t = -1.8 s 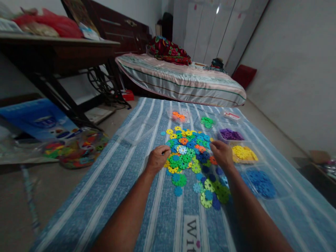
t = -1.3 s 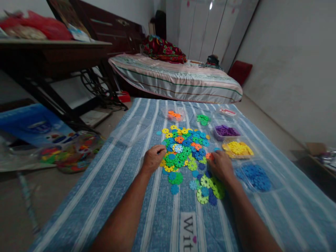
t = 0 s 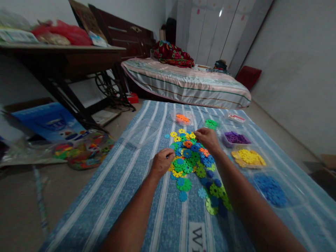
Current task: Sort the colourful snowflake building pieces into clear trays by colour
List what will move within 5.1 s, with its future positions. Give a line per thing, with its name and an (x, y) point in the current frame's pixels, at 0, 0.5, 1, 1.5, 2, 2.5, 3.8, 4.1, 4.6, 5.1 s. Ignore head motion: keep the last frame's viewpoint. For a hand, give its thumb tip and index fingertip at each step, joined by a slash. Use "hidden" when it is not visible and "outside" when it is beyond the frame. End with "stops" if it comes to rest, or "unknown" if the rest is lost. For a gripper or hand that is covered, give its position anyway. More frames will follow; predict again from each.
blue snowflake piece: hidden hidden hidden hidden hidden hidden (211, 165) (213, 166) (222, 164) (273, 183)
right hand: (195, 131)/(194, 135) (203, 163)/(201, 158) (210, 166)/(208, 162) (219, 162)/(213, 160) (217, 165)/(213, 161) (219, 157)/(218, 163) (213, 167)/(214, 170) (216, 165)/(216, 170) (226, 163)/(225, 169) (265, 174)/(262, 173)

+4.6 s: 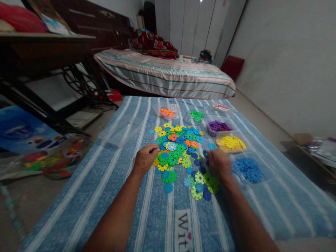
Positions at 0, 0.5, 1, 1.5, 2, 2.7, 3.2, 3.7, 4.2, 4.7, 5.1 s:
blue snowflake piece: (206, 154) (249, 165) hidden hidden hidden hidden hidden hidden hidden hidden hidden
blue snowflake piece: hidden (216, 172) (214, 173) (208, 178) (212, 174) (211, 170) (257, 170) hidden hidden hidden hidden
bunch of lime green snowflake pieces: (204, 185) (204, 185) (204, 185) (204, 185) (204, 185) (204, 185) (204, 185) (204, 190) (195, 173) (190, 166) (190, 166)
right hand: (209, 152)/(209, 158) (242, 158)/(240, 157) (216, 177)/(214, 173) (212, 183)/(207, 178) (216, 187)/(213, 182) (211, 174)/(210, 173) (250, 161)/(248, 160) (206, 202)/(206, 183) (199, 175)/(199, 164) (190, 191)/(187, 178) (199, 162)/(202, 156)

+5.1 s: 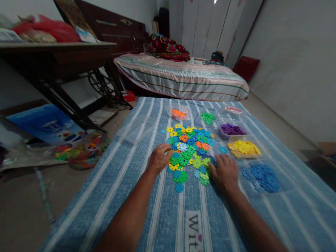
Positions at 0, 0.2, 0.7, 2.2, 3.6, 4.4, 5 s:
bunch of lime green snowflake pieces: (201, 167) (201, 167) (198, 160) (218, 171) stops
left hand: (172, 151)/(173, 150) (174, 153)/(174, 152) (177, 158)/(176, 154) (177, 161)/(175, 157) (179, 157)/(178, 157) (171, 154)/(176, 154) (178, 155)/(178, 152)
right hand: (210, 164)/(213, 158) (210, 164)/(213, 158) (194, 162)/(195, 156) (187, 166)/(186, 160) (187, 166)/(187, 169) stops

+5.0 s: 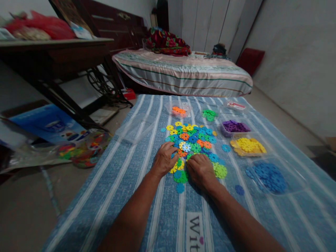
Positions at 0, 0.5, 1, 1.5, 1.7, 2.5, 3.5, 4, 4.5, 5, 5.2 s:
yellow snowflake piece: hidden (174, 168) (174, 168) (174, 168) (174, 168) (174, 168) (174, 168) (177, 166) (181, 164) (241, 146) hidden
left hand: (178, 154)/(179, 151) (170, 149)/(173, 146) (170, 148)/(171, 145) (171, 148)/(172, 146) stops
right hand: (188, 165)/(188, 167) (188, 164)/(188, 168) (188, 165)/(189, 168) (188, 165)/(188, 167) (188, 165)/(188, 168) (187, 162)/(186, 163) (183, 172)/(183, 175) (171, 174)/(173, 164) (183, 166)/(185, 169) (238, 142)/(237, 142) (211, 156)/(209, 156)

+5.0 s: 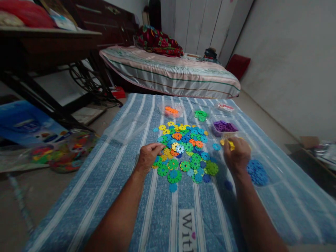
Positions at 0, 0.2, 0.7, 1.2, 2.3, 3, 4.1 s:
right hand: (227, 141)/(226, 141) (203, 155)/(201, 155) (184, 172)/(183, 165) (185, 168)/(185, 168) (189, 158)/(190, 164) (179, 156)/(178, 157) (176, 159)/(180, 164)

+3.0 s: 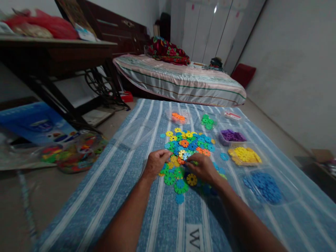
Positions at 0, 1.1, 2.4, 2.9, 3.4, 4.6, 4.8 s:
right hand: (187, 163)/(185, 164) (184, 166)/(188, 172) (180, 181)/(178, 179) (182, 189)/(182, 180) (183, 186)/(183, 183) (194, 158)/(193, 160) (186, 180)/(186, 178)

